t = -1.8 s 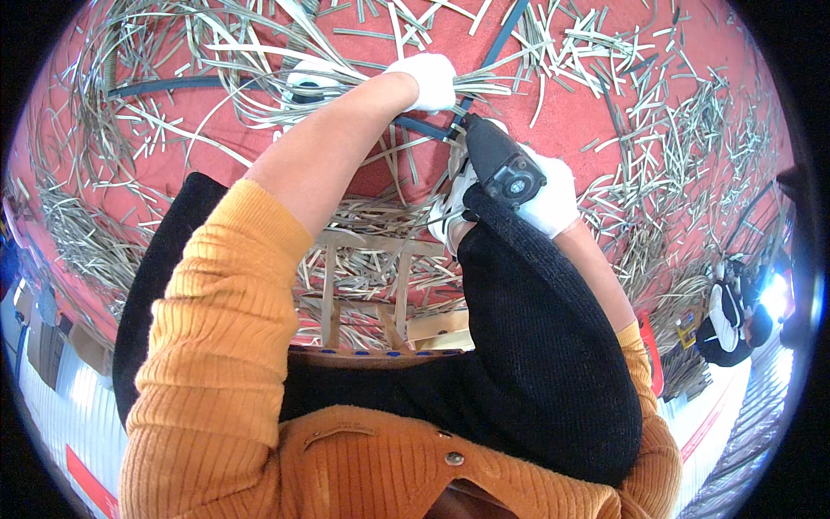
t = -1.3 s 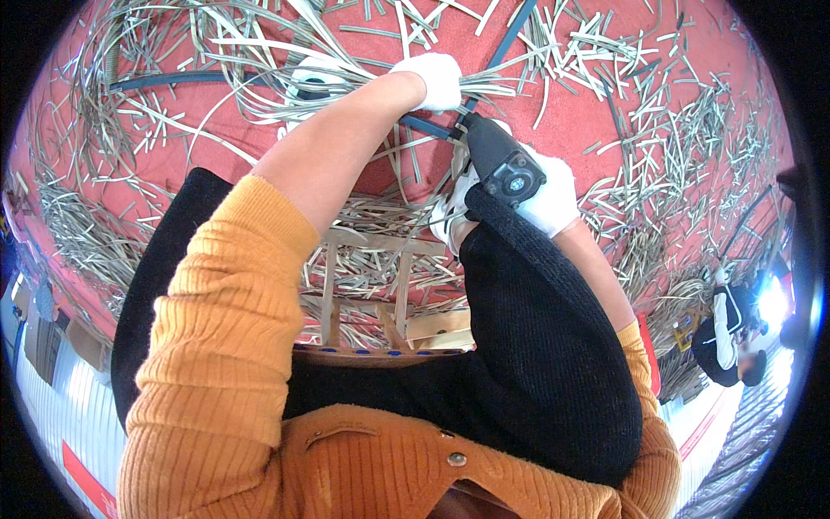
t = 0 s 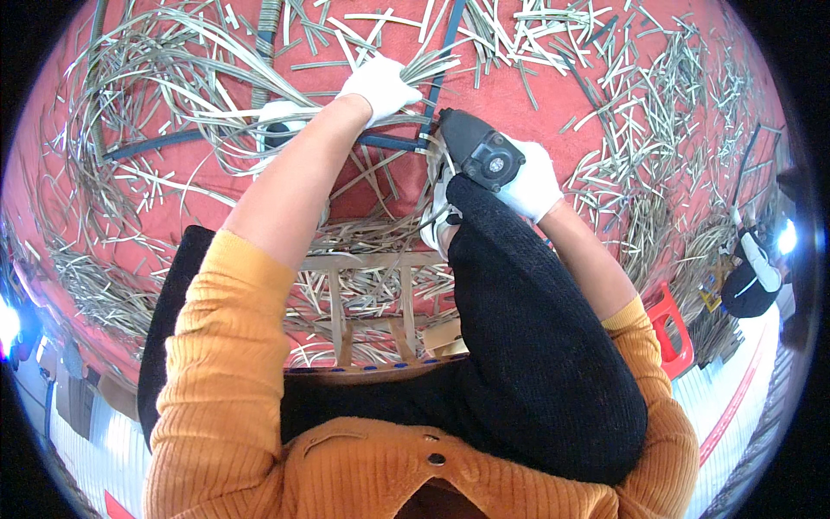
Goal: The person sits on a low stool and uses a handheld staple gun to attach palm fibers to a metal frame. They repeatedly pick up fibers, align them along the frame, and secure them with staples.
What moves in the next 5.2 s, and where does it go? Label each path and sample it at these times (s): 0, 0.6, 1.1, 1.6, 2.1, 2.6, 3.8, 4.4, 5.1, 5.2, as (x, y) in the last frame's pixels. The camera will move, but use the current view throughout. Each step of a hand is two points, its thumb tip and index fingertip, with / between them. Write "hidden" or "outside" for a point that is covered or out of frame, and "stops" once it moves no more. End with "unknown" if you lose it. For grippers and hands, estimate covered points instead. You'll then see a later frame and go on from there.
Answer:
black staple gun: (479, 148) (477, 146) (471, 140) (472, 133) (489, 126) (496, 116) (485, 121) (500, 117) (496, 109) (496, 107)
bundle of long palm fibers: (266, 101) (268, 109) (267, 108) (244, 103) (259, 90) (273, 88) (277, 89) (269, 72) (267, 80) (266, 82)
left hand: (418, 93)/(401, 88) (417, 92)/(400, 89) (418, 94)/(399, 88) (401, 88)/(401, 84) (417, 79)/(407, 74) (425, 84)/(419, 80) (441, 82)/(428, 71) (417, 57)/(395, 51) (412, 50)/(399, 46) (413, 50)/(398, 46)
right hand: (479, 172)/(480, 145) (477, 169)/(474, 132) (469, 163)/(474, 139) (467, 160)/(472, 140) (477, 153)/(488, 138) (484, 145)/(491, 131) (478, 147)/(486, 134) (490, 147)/(497, 134) (483, 139)/(492, 128) (483, 138)/(492, 128)

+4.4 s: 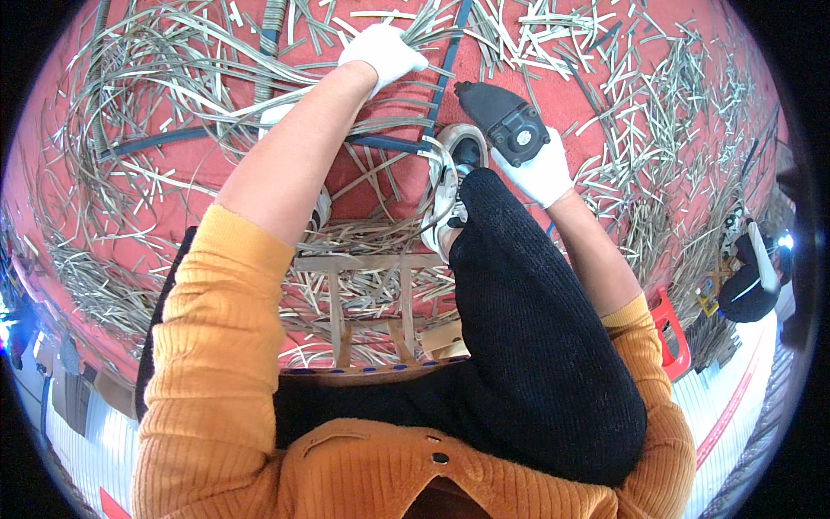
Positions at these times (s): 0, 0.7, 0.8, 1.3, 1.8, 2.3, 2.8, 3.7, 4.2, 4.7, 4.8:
black staple gun: (503, 121) (499, 113) (499, 111) (497, 104) (542, 124) (514, 135) (480, 136) (446, 152) (441, 149) stops
bundle of long palm fibers: (272, 71) (270, 79) (269, 81) (274, 83) (269, 148) (218, 157) (209, 114) (248, 122) stops
dark metal frame: (267, 49) (267, 49) (267, 49) (267, 49) (267, 49) (242, 29) (228, 52) stops
left hand: (421, 59)/(399, 53) (416, 53)/(403, 48) (417, 52)/(402, 48) (416, 52)/(404, 45) (402, 156)/(397, 155) (348, 205)/(338, 202) (364, 94)/(360, 98) (385, 95)/(369, 90) stops
right hand: (493, 150)/(500, 138) (486, 143)/(495, 132) (486, 142)/(495, 131) (486, 134)/(494, 124) (522, 139)/(523, 135) (498, 156)/(502, 153) (472, 162)/(480, 139) (448, 177)/(441, 133) (442, 174)/(437, 130) (439, 171)/(434, 130) (438, 169)/(435, 134)

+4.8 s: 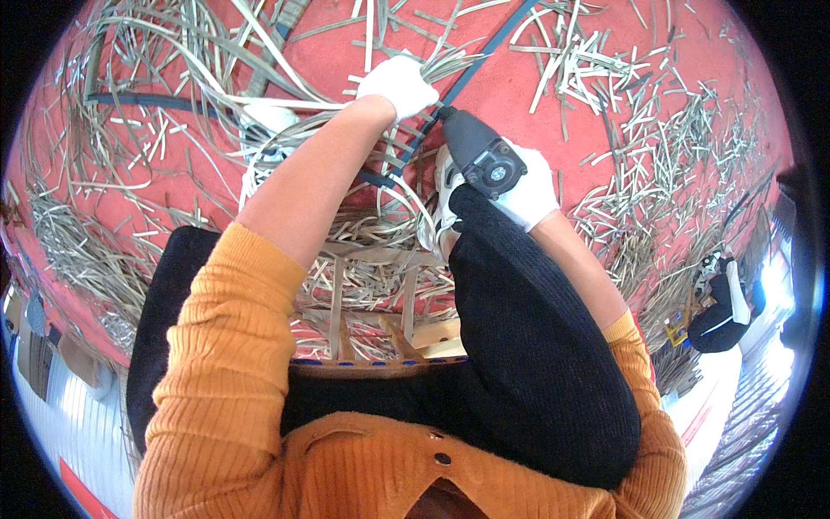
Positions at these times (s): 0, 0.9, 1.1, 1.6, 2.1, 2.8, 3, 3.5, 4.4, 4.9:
black staple gun: (481, 153) (496, 149) (496, 148) (492, 140) (495, 134) (510, 132) (510, 131) (509, 123) (518, 114) (521, 113)
bundle of long palm fibers: (285, 93) (280, 77) (278, 78) (280, 82) (268, 73) (284, 66) (281, 66) (282, 68) (257, 33) (260, 33)
left hand: (437, 89)/(416, 84) (437, 79)/(426, 72) (437, 77)/(426, 71) (437, 76)/(426, 69) (442, 53)/(437, 54) (447, 60)/(434, 52) (444, 55)/(432, 50) (444, 54)/(431, 50) (425, 42)/(425, 42) (437, 39)/(427, 38)
right hand: (477, 175)/(478, 141) (485, 172)/(492, 159) (483, 174)/(492, 152) (479, 168)/(489, 146) (482, 160)/(491, 146) (498, 155)/(503, 148) (497, 154)/(503, 147) (495, 148)/(502, 140) (501, 144)/(508, 131) (501, 138)/(510, 133)

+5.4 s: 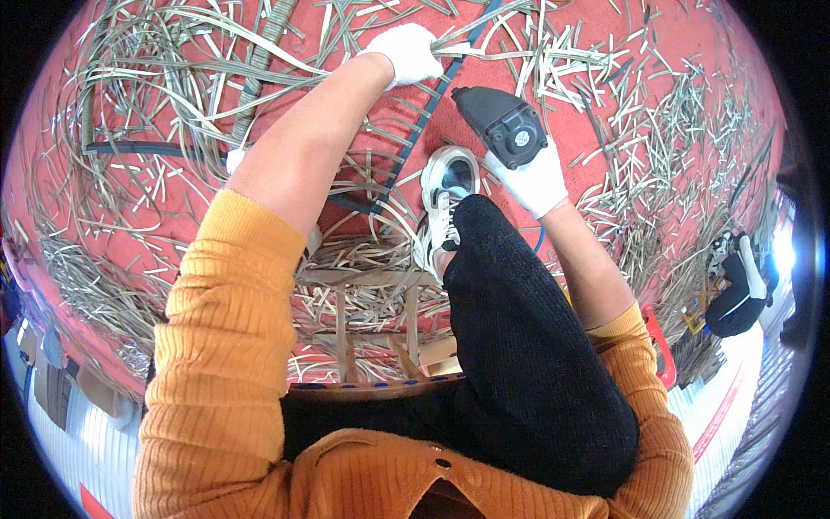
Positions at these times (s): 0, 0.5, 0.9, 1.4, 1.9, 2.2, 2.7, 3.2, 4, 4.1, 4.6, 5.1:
black staple gun: (502, 123) (499, 118) (496, 116) (506, 109) (510, 108) (513, 106) (511, 102) (513, 95) (642, 289) (652, 301) (571, 170) (500, 118)
bundle of long palm fibers: (279, 71) (279, 75) (279, 76) (260, 62) (276, 65) (277, 68) (278, 69) (261, 64) (225, 126) (224, 136) (174, 126) (235, 88)
dark metal frame: (270, 39) (270, 39) (270, 39) (270, 39) (270, 39) (270, 39) (270, 39) (270, 39) outside outside (259, 44) (259, 44)
left hand: (438, 68)/(426, 62) (438, 69)/(425, 61) (439, 70)/(427, 61) (434, 62)/(428, 61) (448, 56)/(430, 47) (447, 60)/(431, 50) (446, 58)/(432, 46) (438, 34)/(423, 26) (355, 230)/(351, 218) (347, 241)/(344, 226) (316, 120)/(336, 121) (397, 69)/(397, 62)
right hand: (484, 150)/(491, 141) (481, 148)/(488, 135) (480, 144)/(486, 132) (488, 140)/(492, 128) (493, 137)/(497, 128) (494, 136)/(499, 128) (490, 133)/(496, 125) (499, 122)/(501, 109) (601, 285)/(618, 264) (609, 291)/(625, 271) (548, 199)/(553, 189) (483, 146)/(488, 134)

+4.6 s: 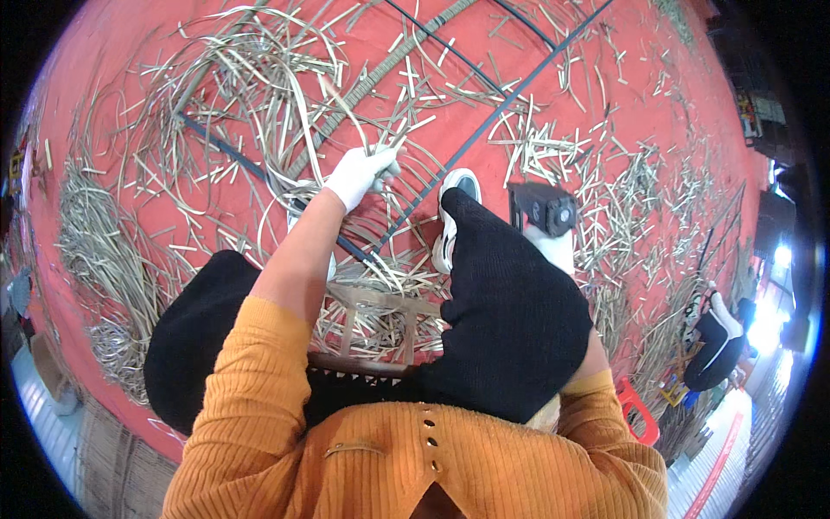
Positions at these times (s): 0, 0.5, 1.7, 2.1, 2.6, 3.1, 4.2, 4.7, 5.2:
black staple gun: (542, 209) (497, 179) (483, 194) (482, 192) (479, 188) (486, 184) (491, 187) (488, 186) (485, 183)
bundle of long palm fibers: (298, 117) (338, 117) (327, 152) (328, 152) (327, 152) (331, 135) (339, 140) stops
left hand: (395, 149)/(401, 157) (439, 138)/(438, 135) (443, 156)/(429, 150) (444, 154)/(432, 151) (444, 154)/(430, 150) (442, 127)/(441, 131) (452, 149)/(444, 144) stops
right hand: (527, 228)/(531, 224) (485, 195)/(489, 190) (478, 210)/(480, 198) (476, 208)/(478, 197) (472, 202)/(477, 195) (475, 200)/(481, 197) (481, 204)/(486, 197) (478, 203)/(484, 198) (477, 199)/(484, 193)

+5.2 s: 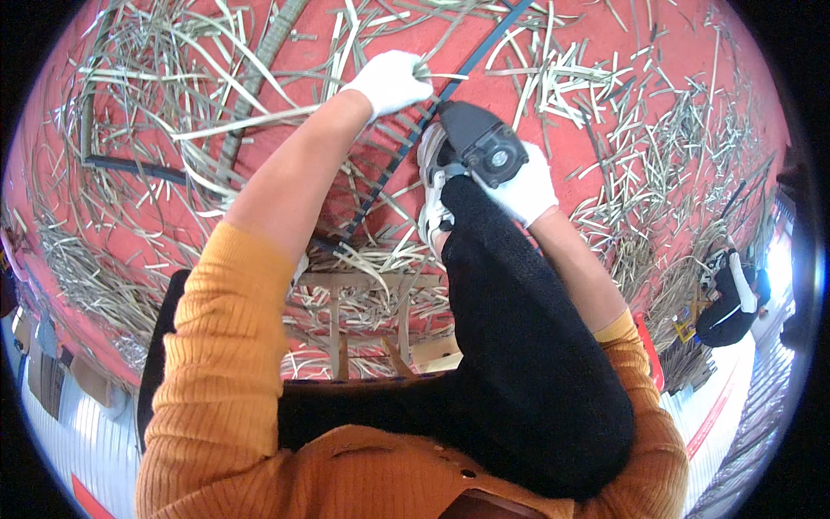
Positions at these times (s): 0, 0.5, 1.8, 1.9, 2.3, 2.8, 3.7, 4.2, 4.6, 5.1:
black staple gun: (484, 141) (497, 140) (501, 129) (501, 129) (513, 127) (543, 170) (503, 162) (504, 157) (503, 156) (496, 153)
bundle of long palm fibers: (266, 114) (259, 102) (269, 93) (269, 94) (251, 95) (214, 50) (207, 94) stops
left hand: (429, 89)/(421, 83) (425, 58)/(423, 59) (439, 70)/(423, 62) (438, 70)/(422, 61) (419, 64)/(410, 71) (327, 26)/(337, 28) (384, 164)/(374, 161) (375, 257)/(365, 255) (280, 289)/(270, 281) (265, 301)/(280, 292)
right hand: (472, 168)/(482, 154) (477, 167)/(485, 154) (482, 157)/(492, 147) (480, 156)/(491, 146) (493, 154)/(500, 145) (523, 182)/(536, 172) (486, 183)/(522, 160) (488, 179)/(523, 162) (484, 178)/(522, 158) (508, 160)/(518, 139)

